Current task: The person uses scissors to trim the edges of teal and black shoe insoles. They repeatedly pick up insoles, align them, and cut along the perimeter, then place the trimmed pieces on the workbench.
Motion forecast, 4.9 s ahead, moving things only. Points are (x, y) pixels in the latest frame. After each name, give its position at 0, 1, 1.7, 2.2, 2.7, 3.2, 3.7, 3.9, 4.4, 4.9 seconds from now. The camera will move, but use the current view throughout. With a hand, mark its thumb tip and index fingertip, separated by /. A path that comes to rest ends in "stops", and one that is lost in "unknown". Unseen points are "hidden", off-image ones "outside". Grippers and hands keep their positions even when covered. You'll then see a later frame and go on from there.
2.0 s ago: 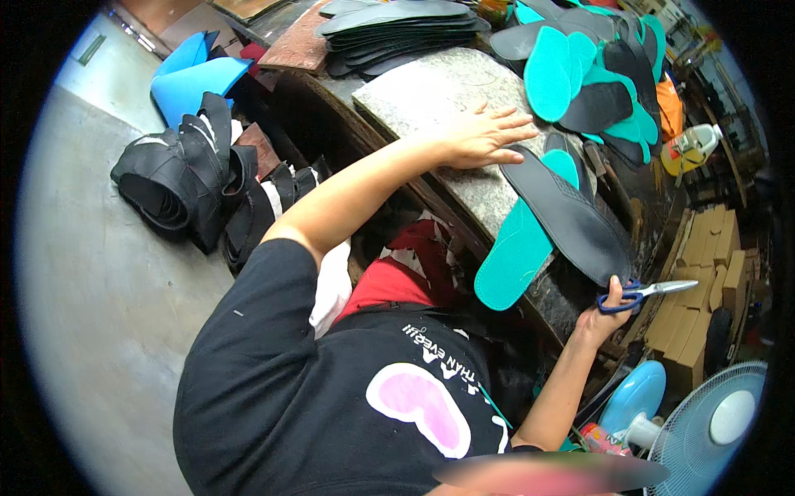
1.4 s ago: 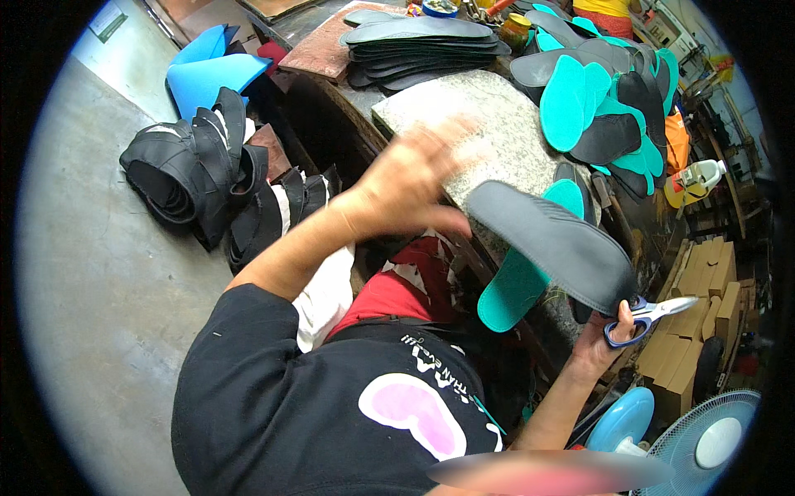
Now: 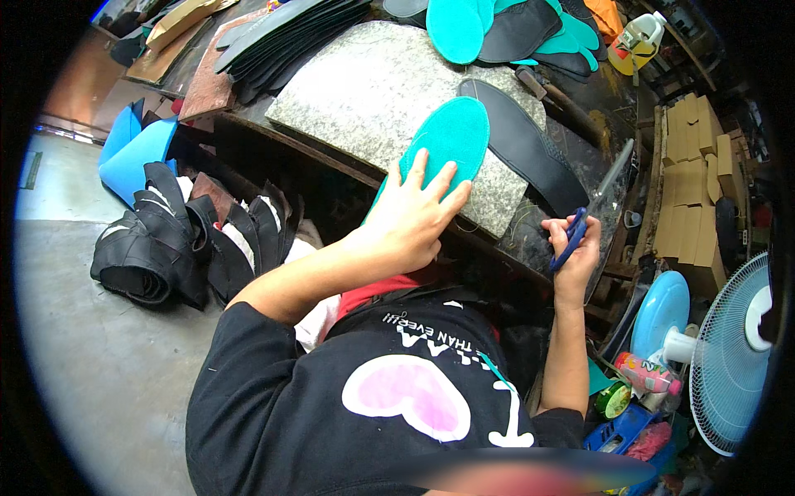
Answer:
blue-handled scissors: (589, 211) (519, 127) (558, 122) (562, 146) (534, 209) (538, 231) (531, 233) (534, 219) (525, 198) (527, 203)
teal and black insole: (429, 167) (416, 153) (427, 206) (441, 201) (422, 183) (432, 191) (434, 189) (417, 184) (376, 210) (383, 212)
left hand: (431, 229)/(466, 180) (398, 197)/(429, 156) (390, 206)/(411, 159) (458, 217)/(449, 184) (438, 194)/(425, 170) (441, 206)/(434, 179) (443, 204)/(446, 172) (444, 198)/(444, 151) (405, 143)/(458, 164) (425, 165)/(451, 164)
right hand: (551, 219)/(567, 220) (509, 141)/(540, 134) (522, 152)/(535, 134) (513, 173)/(535, 161) (530, 249)/(561, 224) (529, 263)/(550, 247) (521, 259)/(533, 254) (521, 250)/(536, 244) (523, 235)/(549, 216) (527, 238)/(552, 223)

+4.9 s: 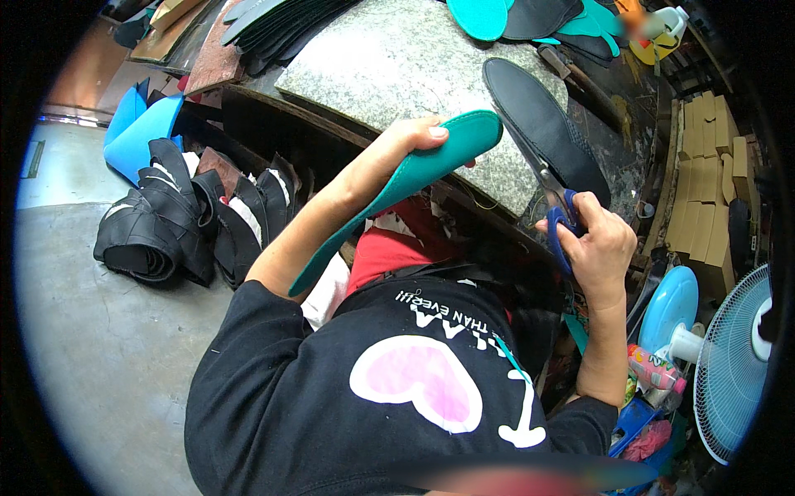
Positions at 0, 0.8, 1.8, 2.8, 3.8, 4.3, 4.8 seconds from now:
blue-handled scissors: (548, 184) (651, 174) (592, 143) (614, 162) (554, 216) (560, 207) (603, 176)
teal and black insole: (400, 184) (399, 18) hidden hidden hidden hidden hidden
teal and black insole: (548, 130) (548, 130) (548, 130) (482, 197) (461, 166) (462, 165) (494, 205)
left hand: (446, 136)/(471, 138) (396, 69)/(392, 7) (501, 222)/(517, 209) (439, 183)/(479, 143) (455, 189)/(455, 164) (454, 188)/(448, 165) (492, 242)/(528, 195)
right hand: (546, 220)/(573, 206) (614, 182)/(623, 175) (585, 178)/(608, 166) (566, 173)/(585, 167) (576, 266)/(536, 254) (544, 243)/(578, 230) (560, 214)/(574, 190)

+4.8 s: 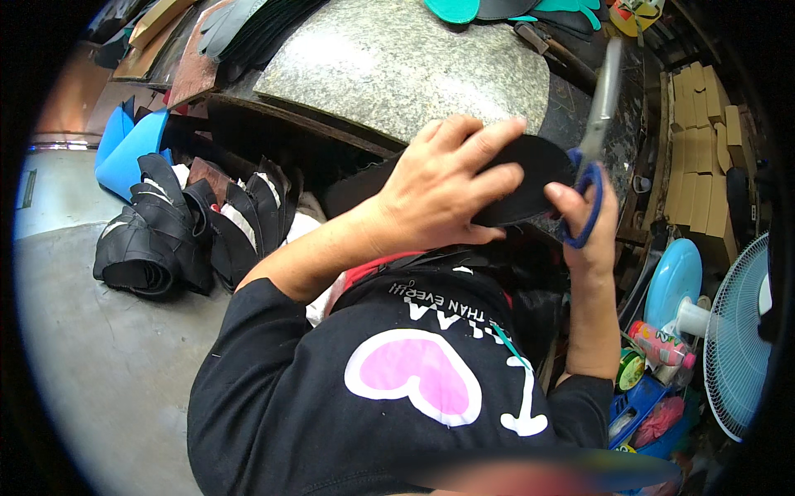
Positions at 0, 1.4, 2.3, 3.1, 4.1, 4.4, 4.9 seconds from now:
blue-handled scissors: (591, 149) (520, 179) (552, 189) (539, 214) (612, 181) (624, 155) (628, 153)
teal and black insole: (478, 186) (489, 126) (506, 123) (504, 133) (494, 134) (375, 34) outside
left hand: (482, 225)/(513, 174) (464, 93)/(458, 89) (484, 160)/(507, 141) (484, 132)/(482, 124) (453, 174)/(474, 154) (316, 39)/(323, 21) (277, 23)/(251, 0)
right hand: (550, 191)/(563, 165) (553, 193)/(508, 227) (549, 218)/(565, 220) (551, 246)/(574, 235) (599, 201)/(603, 201) (623, 167)/(614, 166) (625, 166)/(609, 166)

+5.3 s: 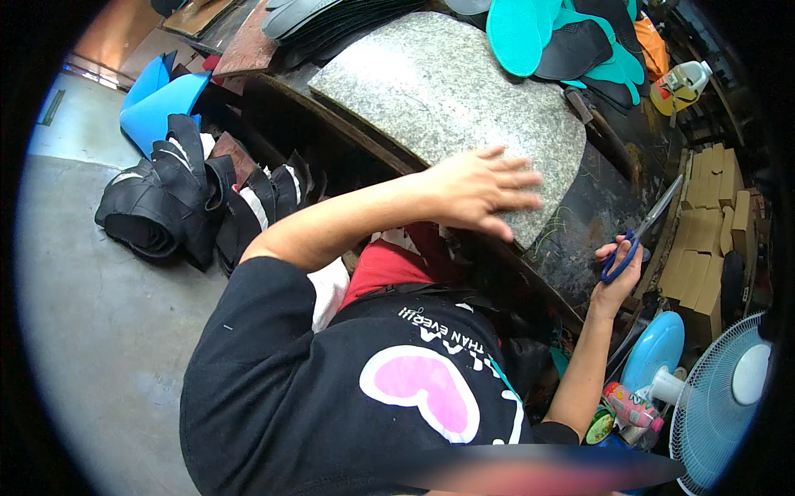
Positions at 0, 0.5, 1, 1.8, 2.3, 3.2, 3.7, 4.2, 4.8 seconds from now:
blue-handled scissors: (638, 232) (636, 228) (636, 227) (636, 223) (592, 245) (575, 254) (614, 221) (634, 239) (572, 251)
teal and black insole: hidden hidden hidden (482, 146) (483, 141) (488, 144) (513, 222) (512, 246) (449, 226)
bunch of teal and black insoles: hidden hidden (556, 36) (516, 95) stops
left hand: (500, 231)/(533, 186) (488, 92)/(473, 37) (519, 37)/(513, 29) (522, 173)/(547, 123) (518, 174)/(529, 132) (514, 183)/(529, 146) (529, 215)/(536, 207) (510, 266)/(526, 241) (514, 185)/(533, 187)
right hand: (626, 239)/(618, 237) (624, 234)/(616, 235) (623, 234)/(615, 234) (620, 231)/(615, 231) (599, 268)/(562, 260) (584, 273)/(559, 279) (567, 241)/(585, 224) (587, 240)/(605, 235) (555, 277)/(587, 265)

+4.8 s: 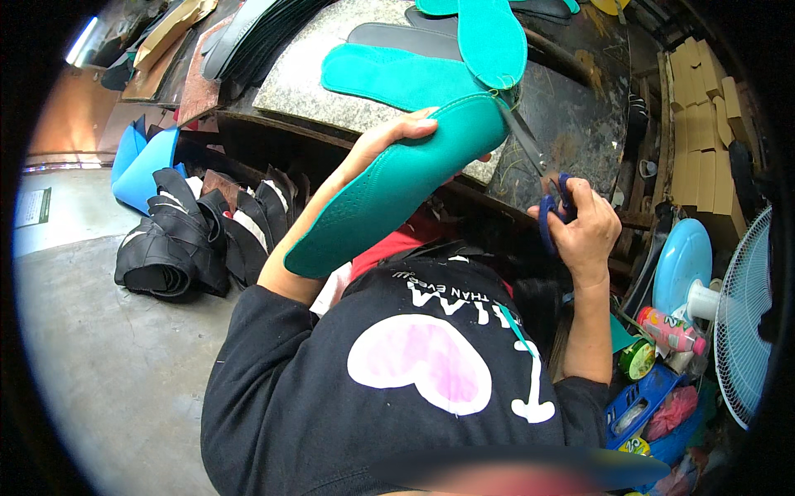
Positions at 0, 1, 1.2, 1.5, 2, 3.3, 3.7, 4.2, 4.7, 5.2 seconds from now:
blue-handled scissors: (544, 174) (522, 195) (525, 197) (560, 172) (625, 151) (597, 144) (529, 175) (550, 168) (527, 210) (536, 210)
teal and black insole: (395, 184) (440, 153) (445, 153) (473, 193) (340, 5) hidden hidden hidden hidden hidden
teal and black insole: (488, 32) (488, 32) (488, 32) (488, 32) (488, 32) (389, 97) (391, 107) (389, 107) (417, 136) (422, 150)
left hand: (433, 123)/(471, 121) (467, 170)/(469, 113) (468, 173)/(471, 114) (482, 214)/(511, 162) (340, 56)/(323, 4) (461, 126)/(461, 90) (468, 113)/(446, 74) (465, 114)/(455, 78) (467, 138)/(451, 100) (468, 154)/(461, 116)
right hand: (535, 205)/(565, 184) (520, 234)/(513, 224) (540, 238)/(516, 237) (528, 215)/(539, 192) (587, 161)/(597, 157) (563, 161)/(573, 157) (565, 181)/(512, 216) (562, 182)/(533, 199) (516, 247)/(540, 223) (522, 251)/(534, 238)

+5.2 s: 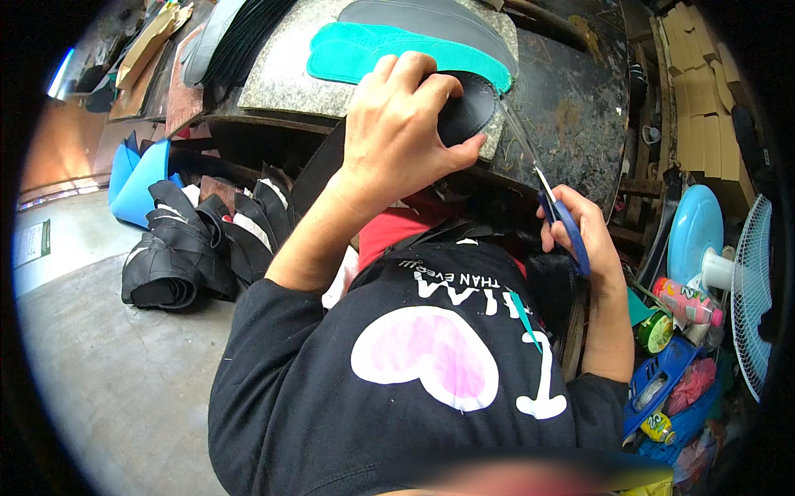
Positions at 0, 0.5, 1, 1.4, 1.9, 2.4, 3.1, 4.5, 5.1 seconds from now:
blue-handled scissors: (544, 184) (553, 179) (582, 133) (522, 135) (536, 133) (570, 114) (604, 112) (555, 128) (570, 107)
teal and black insole: (416, 130) (424, 141) (402, 121) (374, 141) (384, 155) (414, 170) (232, 15) hidden hidden
teal and black insole: (410, 50) (410, 50) (410, 50) (410, 50) (410, 50) (410, 50) (410, 50) (429, 64) (445, 168)
left hand: (468, 130)/(456, 90) (468, 152)/(465, 107) (441, 120)/(424, 78) (387, 69)/(422, 80) (421, 81)/(438, 109) (501, 204)/(531, 133) (255, 29)/(232, 13) (441, 75)/(451, 57) (474, 194)/(470, 142)
right hand: (533, 228)/(544, 213) (537, 191)/(550, 184) (545, 173)/(558, 157) (520, 179)/(552, 149) (544, 174)/(567, 143) (525, 159)/(541, 128) (570, 133)/(579, 130) (572, 141)/(541, 165) (523, 143)/(538, 126)

